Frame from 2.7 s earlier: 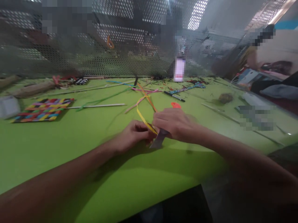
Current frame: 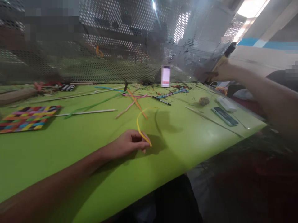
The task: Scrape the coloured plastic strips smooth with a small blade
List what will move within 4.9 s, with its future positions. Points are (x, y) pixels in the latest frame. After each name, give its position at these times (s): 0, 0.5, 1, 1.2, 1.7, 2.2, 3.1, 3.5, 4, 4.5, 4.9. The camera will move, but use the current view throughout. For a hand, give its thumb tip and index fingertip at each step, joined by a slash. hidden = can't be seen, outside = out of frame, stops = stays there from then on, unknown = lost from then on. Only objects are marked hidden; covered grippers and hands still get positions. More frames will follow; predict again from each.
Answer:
yellow plastic strip: (137, 122) (125, 112) (125, 115) (125, 117) stops
orange-handled utility knife: hidden (151, 126) (152, 133) stops
left hand: (151, 145)/(148, 148) (145, 129)/(143, 135) (147, 132)/(142, 141) (147, 132)/(144, 141) (147, 134)/(146, 141) (147, 134)/(146, 141) (147, 133)/(149, 138) (148, 134)/(149, 139) stops

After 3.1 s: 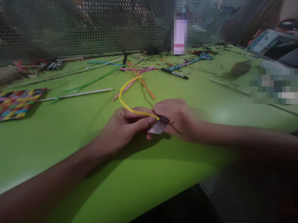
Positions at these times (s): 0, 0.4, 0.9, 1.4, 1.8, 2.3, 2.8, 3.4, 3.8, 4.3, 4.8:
left hand: (158, 120)/(161, 127) (159, 121)/(161, 128) (161, 122)/(159, 129) (159, 120)/(159, 131) (159, 121)/(160, 131) (159, 122)/(162, 133) (159, 124)/(163, 132) (160, 123)/(155, 138) (161, 123)/(155, 139) (158, 122)/(155, 138) (159, 126)/(156, 140)
right hand: (158, 117)/(165, 123) (159, 118)/(163, 124) (156, 118)/(163, 124) (154, 119)/(163, 123) (156, 120)/(158, 121) (155, 120)/(157, 122) (154, 120)/(157, 122) (155, 120)/(158, 122) (156, 120)/(157, 122) (156, 120)/(155, 122) (155, 119)/(161, 122)

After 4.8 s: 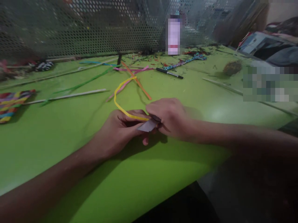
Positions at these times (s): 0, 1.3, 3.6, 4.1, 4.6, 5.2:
yellow plastic strip: (115, 99) (119, 94) (147, 113) (144, 115) (127, 94) (119, 93)
orange-handled utility knife: (156, 118) (166, 112) hidden hidden (239, 35) (160, 117)
left hand: (154, 126)/(152, 140) (152, 120)/(149, 129) (159, 160)/(160, 161) (162, 152)/(155, 153) (155, 122)/(153, 129) (151, 115)/(147, 130)

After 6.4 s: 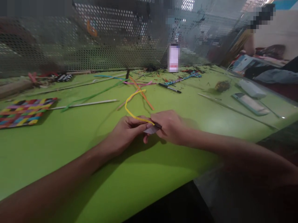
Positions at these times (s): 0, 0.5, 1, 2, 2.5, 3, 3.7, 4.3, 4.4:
orange-handled utility knife: (158, 125) (158, 125) (158, 125) (157, 126) (157, 126) (157, 126) (169, 115) (171, 122) (171, 122)
left hand: (152, 126)/(150, 139) (153, 125)/(148, 139) (155, 126)/(149, 139) (154, 126)/(152, 137) (154, 127)/(153, 139) (154, 128)/(154, 136) (154, 125)/(150, 135) (158, 127)/(153, 133) (158, 127)/(152, 133)
right hand: (152, 125)/(155, 128) (152, 125)/(155, 129) (152, 124)/(154, 128) (153, 124)/(154, 127) (154, 124)/(155, 128) (154, 125)/(154, 128) (157, 118)/(163, 120) (156, 123)/(159, 126) (157, 124)/(159, 126)

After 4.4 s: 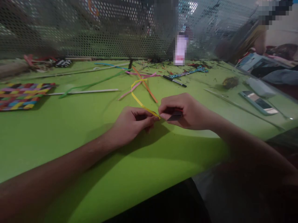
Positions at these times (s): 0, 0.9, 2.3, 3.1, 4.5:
orange-handled utility knife: (177, 115) (177, 116) (164, 120) (162, 120) (157, 119)
right hand: (161, 116)/(163, 118) (161, 118)/(165, 122) (162, 118)/(165, 123) (156, 117)/(162, 123) (155, 115)/(155, 120)

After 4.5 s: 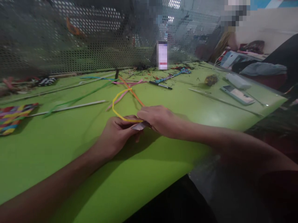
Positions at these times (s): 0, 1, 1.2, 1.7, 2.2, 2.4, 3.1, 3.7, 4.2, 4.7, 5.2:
yellow plastic strip: (113, 107) (116, 103) (117, 102) (140, 111) (135, 98) (143, 88) (132, 131) (136, 117) (135, 114) (136, 116) (138, 114)
orange-handled utility knife: (145, 124) (156, 120) (154, 118) (147, 88) (157, 72) (159, 74) (155, 93) (151, 107) (154, 98) (173, 80) (198, 65)
left hand: (147, 125)/(142, 135) (146, 124)/(145, 131) (145, 126)/(145, 133) (153, 140)/(148, 145) (145, 123)/(145, 126) (131, 108)/(132, 114) (140, 116)/(136, 120) (137, 118)/(138, 119) (134, 117)/(135, 119) (135, 118)/(135, 121) (135, 119)/(136, 121)
right hand: (143, 120)/(144, 125) (145, 121)/(147, 122) (144, 114)/(145, 119) (134, 85)/(135, 87) (144, 73)/(143, 72) (143, 75)/(147, 77) (136, 89)/(141, 88) (149, 107)/(149, 113) (152, 99)/(148, 101) (167, 78)/(164, 78) (191, 61)/(195, 60)

